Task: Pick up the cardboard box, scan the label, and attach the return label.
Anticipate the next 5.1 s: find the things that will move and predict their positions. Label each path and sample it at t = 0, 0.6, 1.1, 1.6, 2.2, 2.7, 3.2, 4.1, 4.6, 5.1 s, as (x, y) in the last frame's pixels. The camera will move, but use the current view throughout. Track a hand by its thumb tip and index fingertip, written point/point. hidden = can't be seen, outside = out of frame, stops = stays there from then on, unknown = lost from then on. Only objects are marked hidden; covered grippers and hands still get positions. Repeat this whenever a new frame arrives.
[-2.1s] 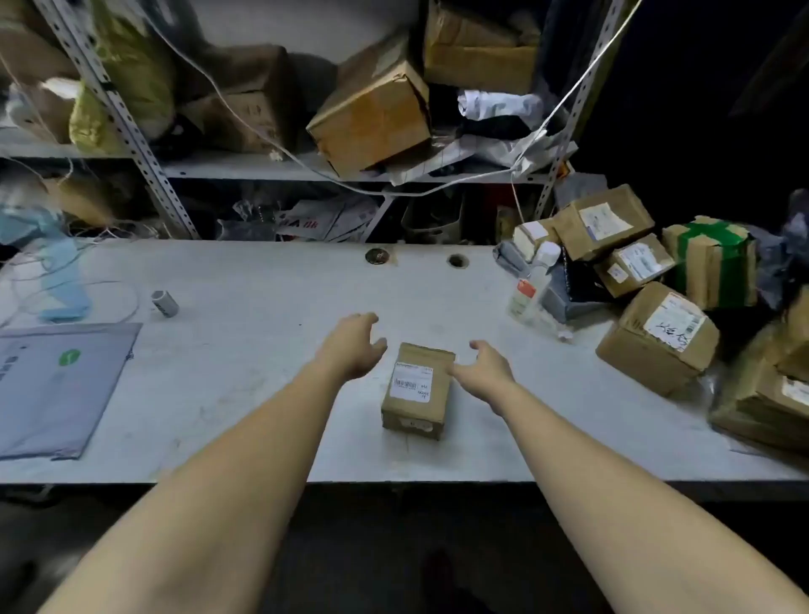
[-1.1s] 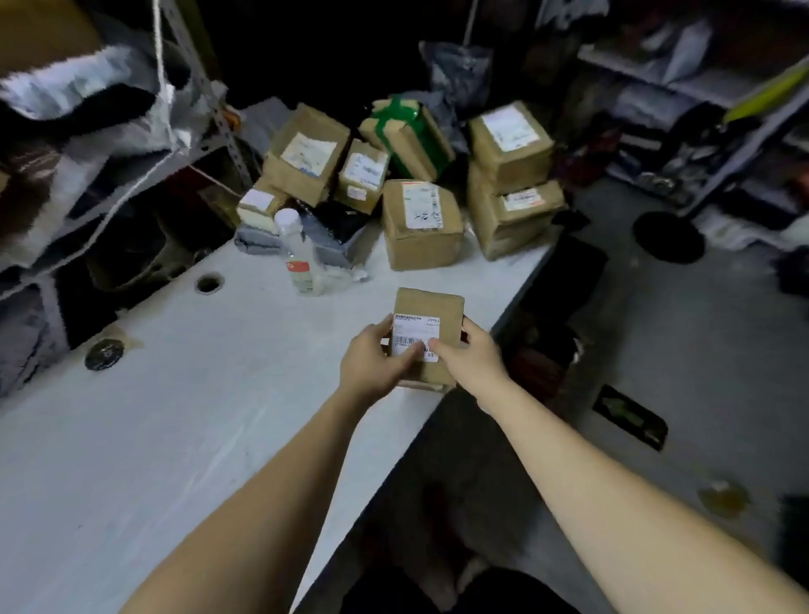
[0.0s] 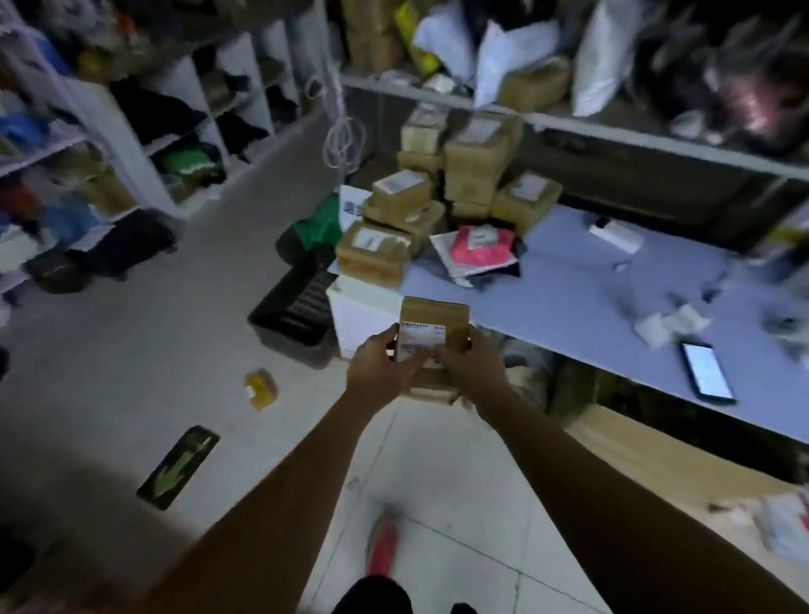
small cardboard box with shipping label: (431, 346) (604, 288) (618, 285) (617, 274) (634, 265) (636, 255) (622, 253) (642, 256) (641, 268) (641, 259)
black smartphone scanner: (708, 372) (708, 372) (708, 372) (708, 372) (709, 358) (697, 281) (701, 282) (726, 338) (722, 365) (729, 357)
white strip of return labels: (671, 324) (671, 324) (671, 324) (671, 324) (671, 324) (671, 324) (671, 324) (671, 324) (671, 324) (683, 305)
left hand: (431, 346)/(419, 334) (609, 301)/(600, 281) (613, 304)/(597, 276) (612, 295)/(588, 276) (627, 288)/(599, 269) (621, 275)/(600, 255) (610, 276)/(588, 256) (623, 275)/(603, 262) (614, 286)/(599, 274) (625, 287)/(620, 273)
right hand: (430, 346)/(440, 335) (605, 294)/(616, 292) (612, 296)/(619, 300) (686, 318)/(699, 323) (686, 345)/(710, 350) (669, 291)/(671, 264) (670, 297)/(671, 264) (700, 330)/(724, 320) (695, 354)/(733, 350) (661, 316)/(666, 327)

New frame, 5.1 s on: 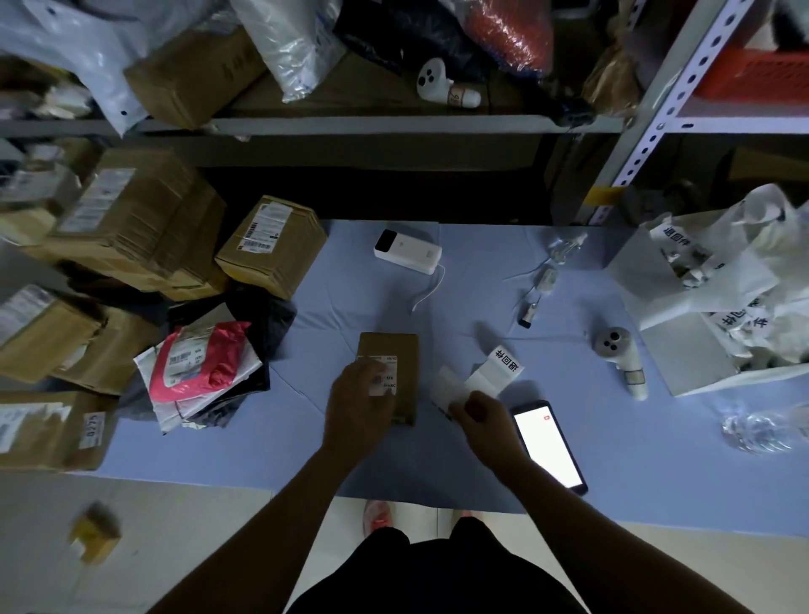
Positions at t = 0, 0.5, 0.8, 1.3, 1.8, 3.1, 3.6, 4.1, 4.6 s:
small cardboard box with shipping label: (391, 376) (391, 376) (391, 376) (391, 376) (391, 376) (391, 376) (391, 376) (391, 376) (354, 385)
white strip of return labels: (478, 380) (478, 360) (492, 357) (494, 358) (495, 361) (491, 377) stops
white return label sticker: hidden (444, 347) (447, 363) (447, 372) (446, 377) (399, 361) (381, 338) (382, 342) (358, 352)
left hand: (388, 390)/(381, 366) (437, 352)/(426, 332) (457, 363)/(457, 342) (444, 359)/(449, 359) (450, 367)/(454, 362) (377, 354)/(381, 335) (366, 334)/(363, 337) (371, 342)/(374, 336) (345, 377)/(350, 372)
right hand: (451, 409)/(460, 423) (462, 369)/(460, 363) (461, 361)/(450, 362) (455, 366)/(452, 370) (454, 371)/(447, 370) (419, 361)/(423, 346) (397, 342)/(400, 341) (399, 343)/(401, 342) (383, 368)/(392, 361)

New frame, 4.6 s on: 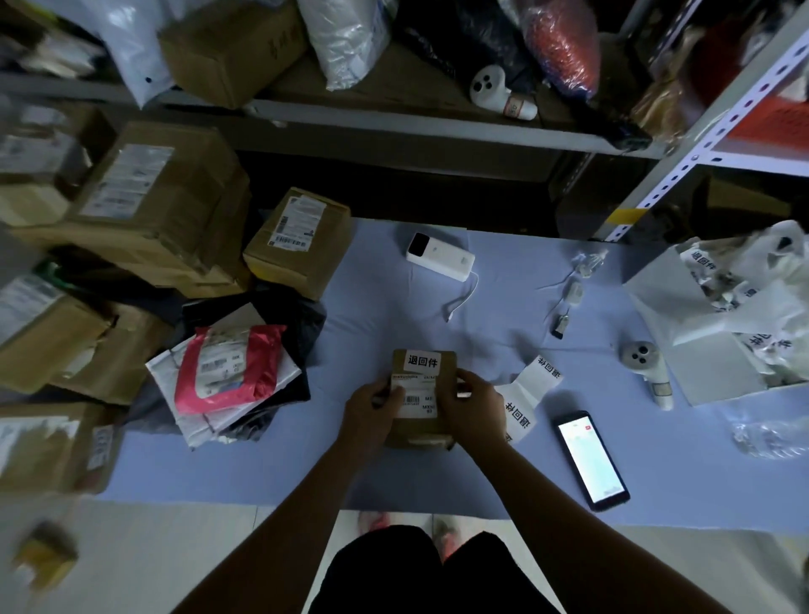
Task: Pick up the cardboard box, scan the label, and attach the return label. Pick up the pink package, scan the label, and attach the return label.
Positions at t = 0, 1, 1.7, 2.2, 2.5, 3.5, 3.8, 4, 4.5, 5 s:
small cardboard box with shipping label: (421, 398) outside outside outside outside (101, 443) (102, 447) (102, 447) (102, 447) hidden
white return label sticker: (422, 362) outside outside outside (5, 382) (113, 431) (113, 433) (113, 433) (113, 433) hidden
left hand: (402, 388)/(406, 381) outside outside outside outside (48, 440)/(58, 420) outside outside outside outside/(13, 391)
right hand: (444, 378)/(448, 371) outside outside outside outside (75, 445)/(98, 423) outside outside outside (30, 494)/(75, 433)

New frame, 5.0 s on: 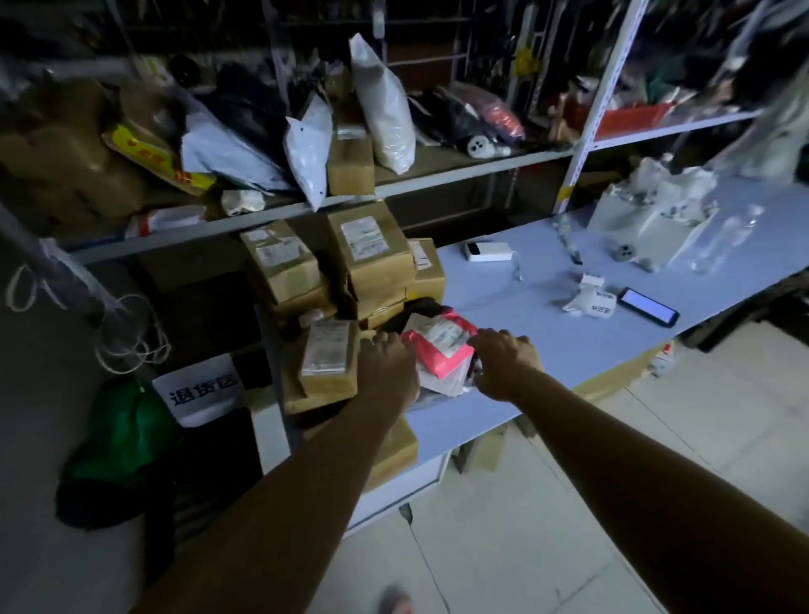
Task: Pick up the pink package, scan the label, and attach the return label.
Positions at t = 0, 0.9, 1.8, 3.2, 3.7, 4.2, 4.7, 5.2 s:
pink plastic package: (441, 342) (443, 339) (501, 305) (578, 319) (583, 313) (577, 305) stops
black smartphone scanner: (648, 306) (648, 306) (648, 306) (649, 298) (640, 273) (644, 268) (654, 254) (661, 251)
left hand: (407, 372)/(402, 352) (455, 339)/(412, 356) (504, 315)/(490, 309) (564, 318)/(565, 326) (570, 317)/(574, 317) (559, 302)/(562, 305) (557, 300)/(556, 299) (559, 299)/(563, 297)
right hand: (474, 372)/(466, 341) (473, 332)/(470, 295) (523, 307)/(513, 298) (631, 312)/(633, 296) (616, 288)/(610, 282) (627, 300)/(598, 279) (633, 290)/(602, 266) (638, 289)/(606, 265)

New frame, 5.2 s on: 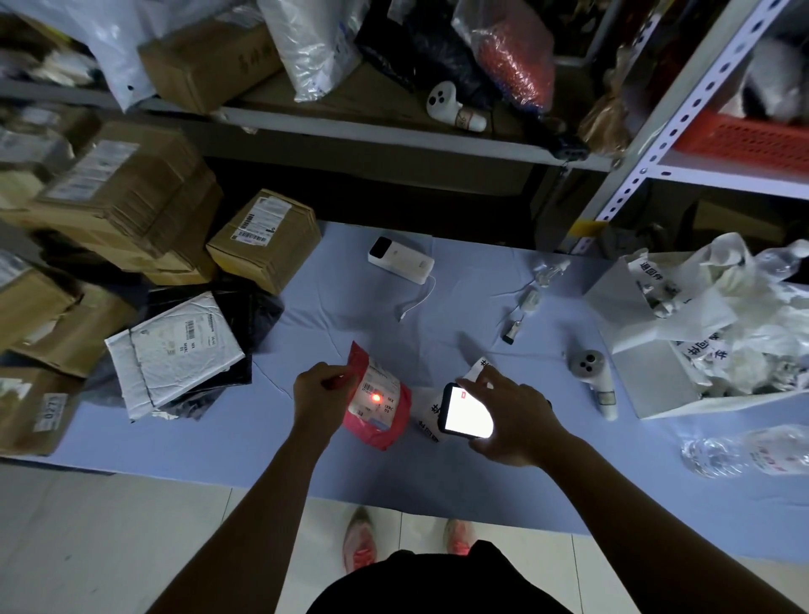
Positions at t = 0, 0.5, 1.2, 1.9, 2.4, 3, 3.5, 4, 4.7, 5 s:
pink plastic package: (375, 400) (368, 398) (352, 398) stops
black smartphone scanner: (485, 417) (527, 438) (530, 446) stops
white strip of return labels: (442, 399) (442, 399) (468, 399) (453, 386) (449, 377) (460, 379) (472, 360) (454, 375) stops
white return label sticker: (441, 425) (441, 425) (445, 428) (439, 409) (438, 373) (442, 381) (378, 384) (386, 383) (355, 415) (364, 381)
left hand: (357, 379)/(356, 382) (341, 383)/(338, 383) (443, 418)/(447, 389) (436, 391)/(438, 382) (441, 388)/(437, 371) (436, 377)/(434, 381) (387, 372)/(381, 372) (384, 406)/(373, 396) (336, 404)/(333, 404) (349, 369)/(347, 368)
right hand: (463, 440)/(458, 374) (498, 438)/(526, 397) (488, 422)/(505, 385) (449, 398)/(452, 399) (449, 376)/(444, 367) (453, 380)/(448, 373) (435, 374)/(441, 373) (403, 380)/(406, 364) (359, 422)/(367, 421) (374, 383)/(378, 380)

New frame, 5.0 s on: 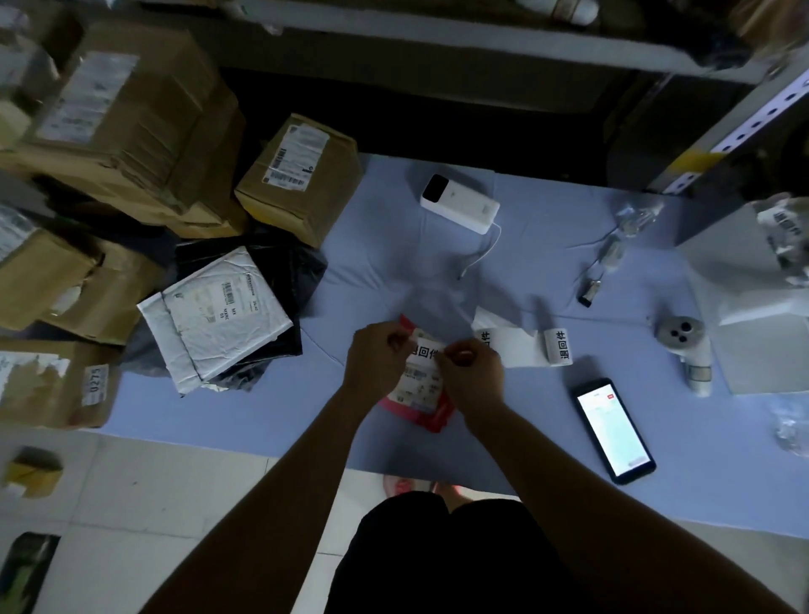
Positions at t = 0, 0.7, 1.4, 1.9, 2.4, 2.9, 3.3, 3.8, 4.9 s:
pink plastic package: (420, 379) (421, 374) (399, 446) outside outside outside outside (60, 363) outside
white return label sticker: (425, 352) (421, 356) (393, 416) (164, 600) outside outside outside (68, 358) outside
left hand: (412, 342)/(408, 339) (402, 345)/(403, 343) (372, 452)/(368, 421) outside outside outside outside (30, 358)/(36, 358) outside
right hand: (441, 358)/(446, 356) (454, 368)/(457, 362) (420, 464)/(420, 420) outside/(208, 590) outside outside outside (55, 371)/(74, 361) outside

